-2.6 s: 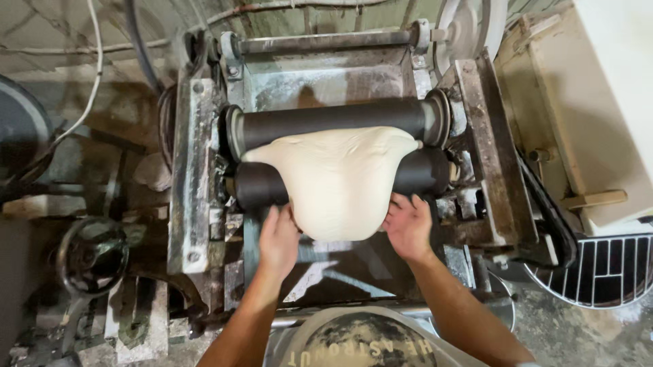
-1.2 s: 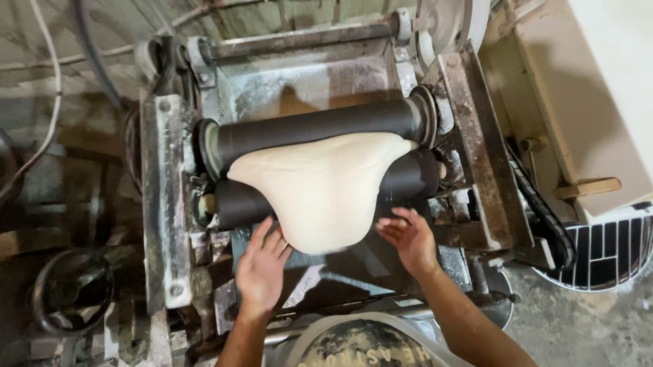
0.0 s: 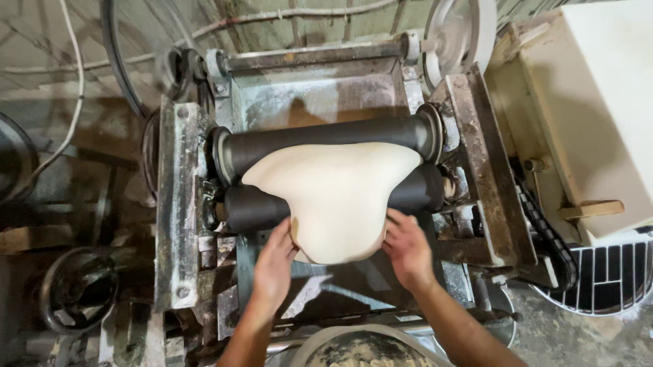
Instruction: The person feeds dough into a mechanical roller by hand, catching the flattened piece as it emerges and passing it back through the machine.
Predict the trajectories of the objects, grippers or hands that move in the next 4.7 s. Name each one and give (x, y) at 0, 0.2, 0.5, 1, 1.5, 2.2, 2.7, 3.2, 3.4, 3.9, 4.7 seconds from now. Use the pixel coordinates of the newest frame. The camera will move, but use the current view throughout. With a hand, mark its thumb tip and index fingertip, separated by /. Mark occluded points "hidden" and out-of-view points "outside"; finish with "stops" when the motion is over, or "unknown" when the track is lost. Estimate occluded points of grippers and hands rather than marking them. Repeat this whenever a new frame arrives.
large pale dough mass: (335, 197) (337, 194) (335, 213) (332, 197) (331, 189) (337, 200) (334, 199) (334, 204) (333, 200) (333, 198) (339, 198)
left hand: (273, 237)/(293, 221) (274, 255)/(283, 250) (295, 211)/(307, 215) (296, 221)/(313, 213) (264, 253)/(280, 244) (301, 217)/(317, 212) (260, 256)/(281, 236) (293, 208)/(306, 210) (295, 205)/(310, 200) (261, 234)/(288, 216) (302, 200)/(319, 197)
right hand: (414, 220)/(386, 213) (415, 233)/(400, 232) (375, 213)/(363, 216) (384, 212)/(365, 205) (421, 237)/(404, 237) (379, 212)/(365, 209) (425, 230)/(400, 225) (375, 207)/(362, 210) (372, 203)/(358, 203) (422, 219)/(390, 216) (376, 206)/(363, 204)

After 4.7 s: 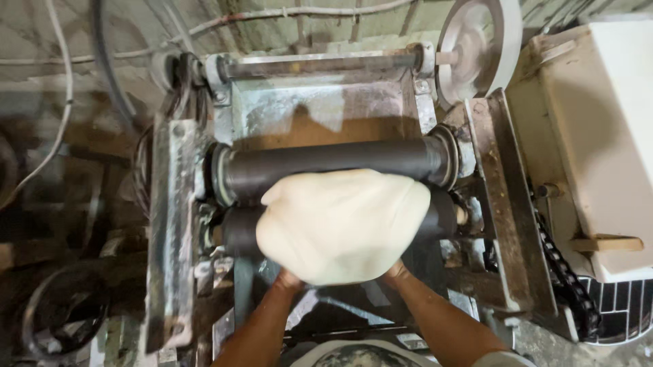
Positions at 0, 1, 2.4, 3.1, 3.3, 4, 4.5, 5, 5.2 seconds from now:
large pale dough mass: (341, 225) (346, 231) (345, 220) (331, 220) (337, 220) (331, 230) (329, 216) (333, 221) (333, 225)
left hand: (302, 230)/(320, 224) (297, 231)/(313, 236) (300, 234)/(314, 232) (263, 277)/(274, 260) (288, 263)/(294, 264) (275, 256)/(301, 244) (275, 271)/(282, 277) (297, 235)/(311, 225) (286, 251)/(305, 240)
right hand: (379, 234)/(365, 229) (380, 226)/(367, 229) (380, 232)/(362, 235) (421, 259)/(400, 258) (389, 244)/(374, 248) (396, 243)/(368, 240) (392, 252)/(379, 254) (374, 232)/(359, 229) (392, 243)/(368, 236)

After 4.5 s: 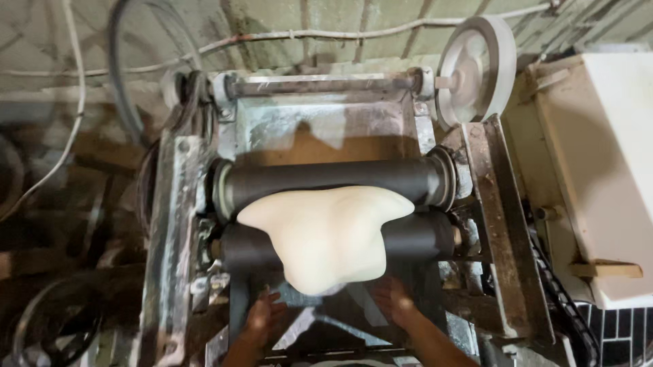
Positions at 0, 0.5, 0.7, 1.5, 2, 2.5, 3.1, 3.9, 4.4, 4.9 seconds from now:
large pale dough mass: (328, 233) (331, 239) (331, 243) (334, 241) (334, 234) (340, 233) (330, 238) (350, 242) (339, 237) (340, 235)
left hand: (272, 288)/(279, 293) (295, 252)/(309, 243) (284, 269)/(303, 258) (296, 246)/(306, 245) (273, 275)/(281, 263) (284, 283)/(293, 290) (289, 270)/(305, 261) (308, 232)/(318, 232) (284, 267)/(304, 260) (272, 283)/(285, 287)
right hand: (390, 271)/(377, 273) (372, 252)/(357, 247) (390, 263)/(366, 255) (369, 242)/(359, 240) (381, 265)/(365, 257) (386, 268)/(377, 276) (389, 259)/(372, 252) (385, 240)/(374, 237) (391, 258)/(375, 249) (399, 275)/(386, 276)

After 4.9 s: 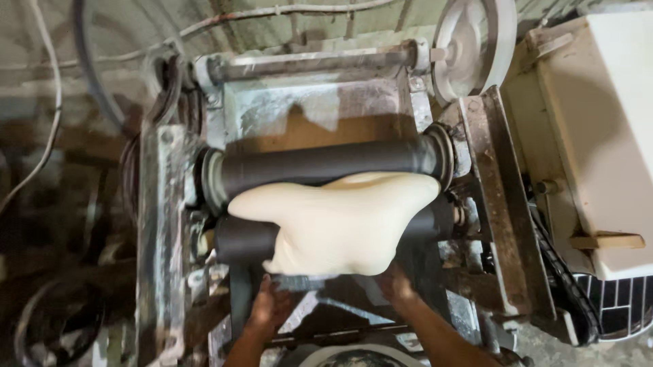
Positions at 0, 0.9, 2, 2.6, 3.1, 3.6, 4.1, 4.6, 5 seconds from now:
large pale dough mass: (338, 221) (333, 223) (328, 229) (323, 222) (334, 225) (338, 210) (341, 218) (335, 229) (343, 218)
left hand: (271, 272)/(284, 275) (265, 269)/(294, 251) (279, 259)/(301, 240) (291, 247)/(304, 255) (289, 254)/(308, 238) (263, 273)/(279, 272) (293, 234)/(307, 225) (248, 275)/(281, 253) (290, 253)/(306, 260)
right hand: (398, 259)/(386, 259) (410, 254)/(383, 249) (398, 239)/(369, 237) (377, 241)/(364, 244) (385, 235)/(370, 227) (415, 257)/(396, 256) (376, 224)/(363, 224) (424, 253)/(394, 247) (393, 234)/(379, 239)

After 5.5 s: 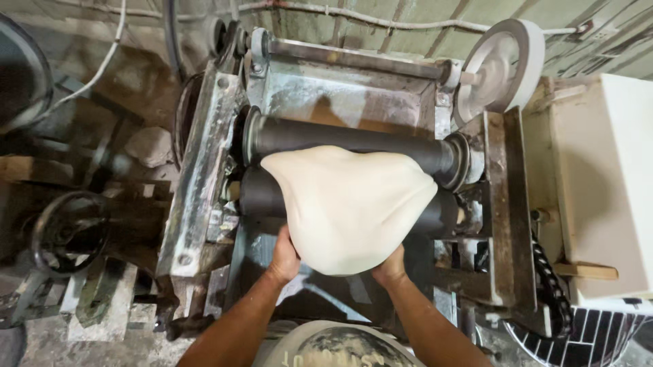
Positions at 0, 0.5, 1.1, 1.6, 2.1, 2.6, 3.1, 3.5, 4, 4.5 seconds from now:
left hand: (290, 219)/(313, 216) (269, 233)/(283, 228) (306, 211)/(320, 210) (262, 233)/(276, 216) (302, 190)/(315, 194) (277, 216)/(309, 207) (295, 212)/(305, 222) (302, 209)/(320, 208) (271, 236)/(281, 219) (306, 196)/(319, 198)
right hand: (394, 224)/(374, 215) (419, 258)/(401, 256) (388, 220)/(370, 215) (425, 250)/(406, 243) (379, 211)/(368, 210) (423, 231)/(391, 222) (383, 219)/(370, 223) (382, 222)/(364, 216) (429, 249)/(408, 243) (373, 218)/(364, 213)

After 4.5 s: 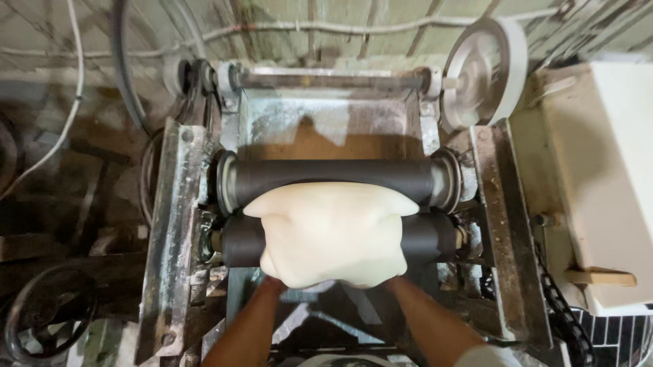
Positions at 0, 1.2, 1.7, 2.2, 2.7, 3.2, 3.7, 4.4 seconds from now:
left hand: (294, 235)/(308, 233) (306, 223)/(318, 223) (264, 269)/(294, 253) (278, 245)/(292, 250) (289, 260)/(308, 249) (255, 285)/(272, 277) (290, 232)/(306, 228) (264, 284)/(272, 270)
right hand: (368, 245)/(359, 240) (371, 237)/(359, 238) (415, 261)/(382, 253) (378, 251)/(369, 249) (384, 253)/(368, 245) (420, 271)/(399, 268) (373, 235)/(357, 233) (425, 274)/(405, 271)

